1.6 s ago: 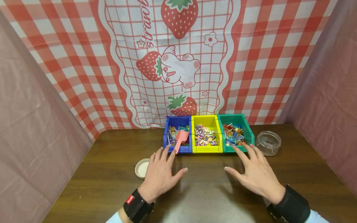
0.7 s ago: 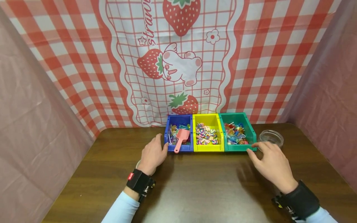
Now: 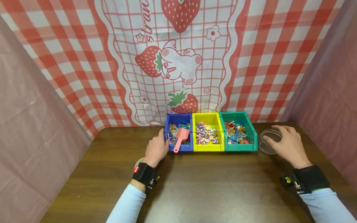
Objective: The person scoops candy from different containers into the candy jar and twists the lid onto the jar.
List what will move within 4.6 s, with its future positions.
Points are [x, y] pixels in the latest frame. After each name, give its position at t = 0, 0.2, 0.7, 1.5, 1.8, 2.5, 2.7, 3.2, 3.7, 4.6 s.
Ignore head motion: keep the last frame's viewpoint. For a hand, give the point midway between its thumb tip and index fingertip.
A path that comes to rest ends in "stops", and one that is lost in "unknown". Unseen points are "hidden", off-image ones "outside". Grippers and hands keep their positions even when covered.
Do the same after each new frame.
clear plastic jar: [269, 141] [268, 141] [269, 142] [271, 148] [271, 152] [268, 158] [266, 160] [256, 164] [248, 165] [231, 170]
right hand: [270, 132] [269, 133] [268, 135] [271, 141] [271, 145] [267, 152] [265, 153] [255, 158] [245, 160] [229, 164]

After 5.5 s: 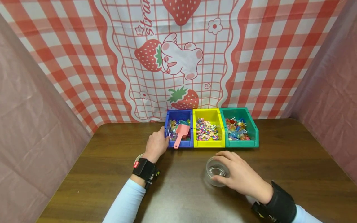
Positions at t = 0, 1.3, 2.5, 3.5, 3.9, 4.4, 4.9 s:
clear plastic jar: [218, 172] [209, 173] stops
pink plastic scoop: [182, 132] [182, 132] [181, 128] [178, 126] [181, 130] [178, 130] [174, 129]
right hand: [214, 169] [197, 152] [178, 145] [185, 137] [188, 134] [186, 129] [181, 131]

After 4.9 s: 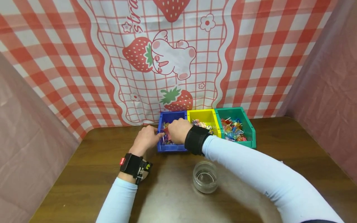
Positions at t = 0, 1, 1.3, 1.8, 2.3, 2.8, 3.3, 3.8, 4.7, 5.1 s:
right hand: [176, 134] [175, 127] [178, 128] [179, 128] [177, 128] [176, 125] [180, 123] [184, 122] [180, 125] [180, 125]

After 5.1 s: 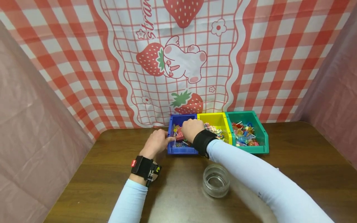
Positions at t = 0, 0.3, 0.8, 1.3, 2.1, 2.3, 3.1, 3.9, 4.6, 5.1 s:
pink plastic scoop: [180, 134] [181, 135] [180, 131] [182, 129] [183, 126] [184, 126] [200, 137] [221, 168] [222, 170] [222, 171]
scoopful of colorful lollipops: hidden hidden [178, 131] [179, 129] [181, 125] [181, 126] [199, 137] [221, 168] [221, 170] [218, 173]
right hand: [189, 128] [188, 129] [190, 127] [195, 127] [199, 125] [198, 126] [213, 135] [231, 161] stops

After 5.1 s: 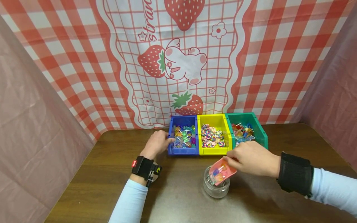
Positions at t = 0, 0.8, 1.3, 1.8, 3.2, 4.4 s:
pink plastic scoop: [222, 171] [222, 171] [222, 171] [222, 171] [186, 122] [185, 130]
scoopful of colorful lollipops: [218, 173] [218, 174] [218, 175] [214, 180] [216, 182] [216, 182]
right hand: [230, 163] [229, 163] [229, 163] [230, 163] [197, 124] [190, 128]

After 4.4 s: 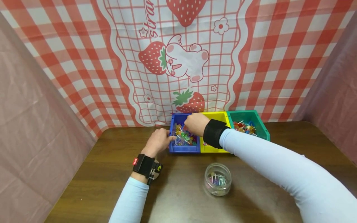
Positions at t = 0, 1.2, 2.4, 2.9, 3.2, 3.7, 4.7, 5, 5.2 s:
pink plastic scoop: [186, 128] [185, 130] [183, 132] [181, 132] [182, 131] [182, 135] stops

